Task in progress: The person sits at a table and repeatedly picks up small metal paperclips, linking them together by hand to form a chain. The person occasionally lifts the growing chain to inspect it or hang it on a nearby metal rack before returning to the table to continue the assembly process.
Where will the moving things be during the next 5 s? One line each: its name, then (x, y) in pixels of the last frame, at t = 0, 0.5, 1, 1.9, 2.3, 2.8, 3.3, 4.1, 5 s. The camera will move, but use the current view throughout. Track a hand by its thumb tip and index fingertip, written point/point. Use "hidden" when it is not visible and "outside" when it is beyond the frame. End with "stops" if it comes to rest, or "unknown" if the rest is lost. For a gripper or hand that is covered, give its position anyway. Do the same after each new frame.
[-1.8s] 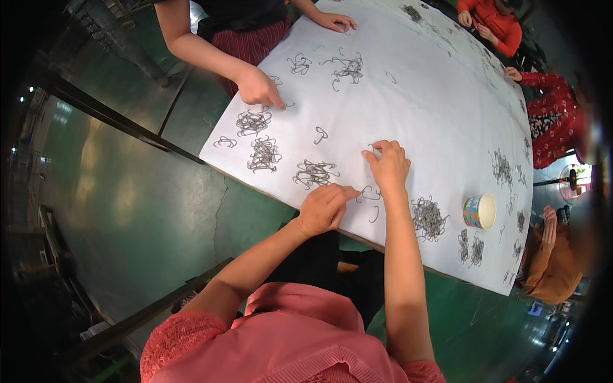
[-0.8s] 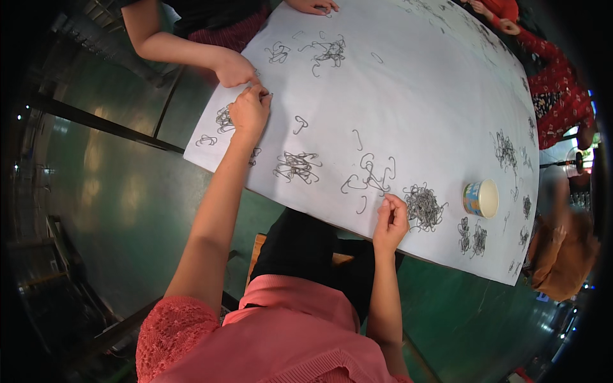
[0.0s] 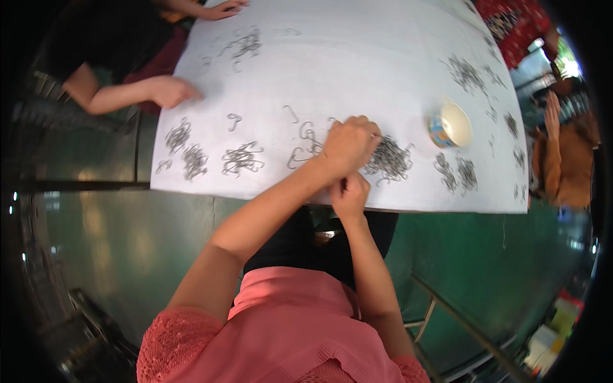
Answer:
left hand: (371, 137)/(370, 134) (227, 140)/(225, 135) (233, 129)/(227, 128) (250, 182)/(250, 163) (249, 184)/(252, 165) (256, 180)/(255, 165) (267, 186)/(263, 172) (266, 183)/(263, 169) (260, 182)/(260, 173)
right hand: (333, 173)/(336, 174) (333, 169)/(333, 164) (332, 160)/(332, 154) (243, 116)/(250, 113) (351, 133)/(361, 131) (279, 127)/(280, 123) (180, 161)/(183, 156) (181, 153)/(185, 150) (206, 138)/(201, 138)

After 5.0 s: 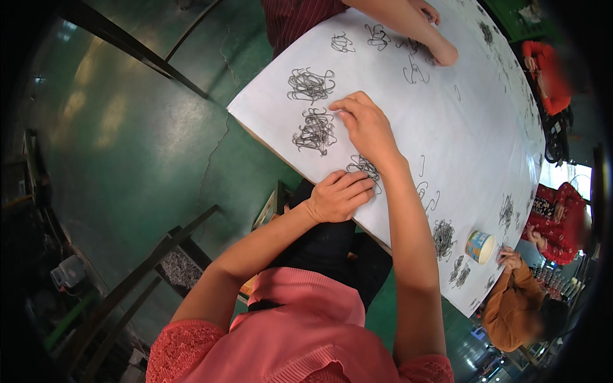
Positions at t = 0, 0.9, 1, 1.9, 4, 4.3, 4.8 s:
tangled pile of metal clips: (315, 130) (325, 131) (327, 128) (372, 151) (372, 151) (372, 151) (377, 169)
left hand: (360, 197)/(369, 191) (312, 140)/(307, 112) (323, 142)/(313, 112) (302, 132)/(313, 112) (255, 83)/(265, 70) (302, 133)/(299, 100) (372, 165)/(383, 130)
right hand: (345, 114)/(337, 108) (366, 192)/(386, 165) (366, 190)/(384, 164) (360, 172)/(367, 150) (301, 102)/(320, 74) (341, 228)/(344, 218) (388, 380)/(390, 374)

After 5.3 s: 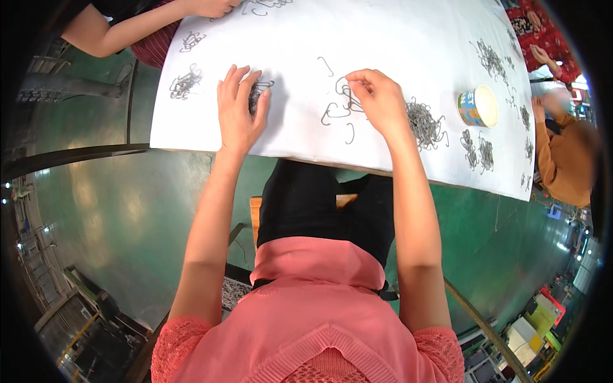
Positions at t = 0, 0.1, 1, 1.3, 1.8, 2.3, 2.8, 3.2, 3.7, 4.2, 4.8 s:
loose cluster of metal clips: (347, 99) (347, 99) (350, 100) (349, 99) (342, 97) (344, 94) (350, 91) (350, 91) (339, 89) (352, 72) (355, 61)
left hand: (263, 93)/(258, 76) (253, 102)/(239, 82) (246, 111)/(235, 93) (239, 113)/(233, 95) (236, 116)/(234, 99) (238, 114)/(234, 97) (238, 115)/(234, 99) (238, 115)/(234, 99) (240, 116)/(237, 100) stops
right hand: (351, 84)/(349, 81) (335, 72)/(338, 73) (368, 111)/(365, 106) (381, 94)/(378, 87) (356, 100)/(359, 100) (343, 112)/(348, 110) (366, 94)/(371, 95) (350, 122)/(358, 118) (349, 95)/(354, 84) (368, 73)/(371, 57) (351, 66)/(381, 43)

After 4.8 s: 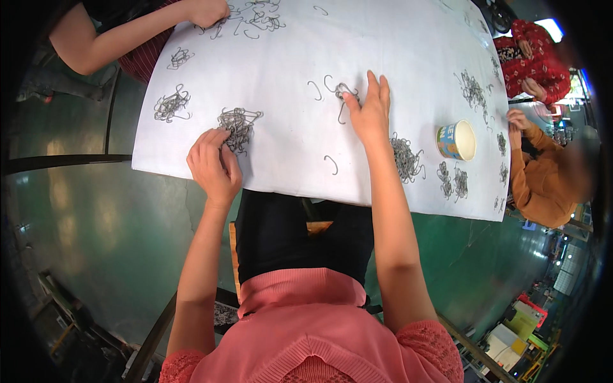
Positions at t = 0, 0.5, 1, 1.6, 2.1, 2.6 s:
loose cluster of metal clips: (343, 94) (344, 91) (326, 73) (329, 80) (327, 80) (317, 80)
left hand: (224, 147)/(227, 132) (229, 154)/(233, 138) stops
right hand: (338, 98)/(370, 76) (319, 104)/(368, 88) (314, 74)/(339, 56) (340, 99)/(356, 74) (340, 94)/(328, 66) (327, 90)/(327, 82)

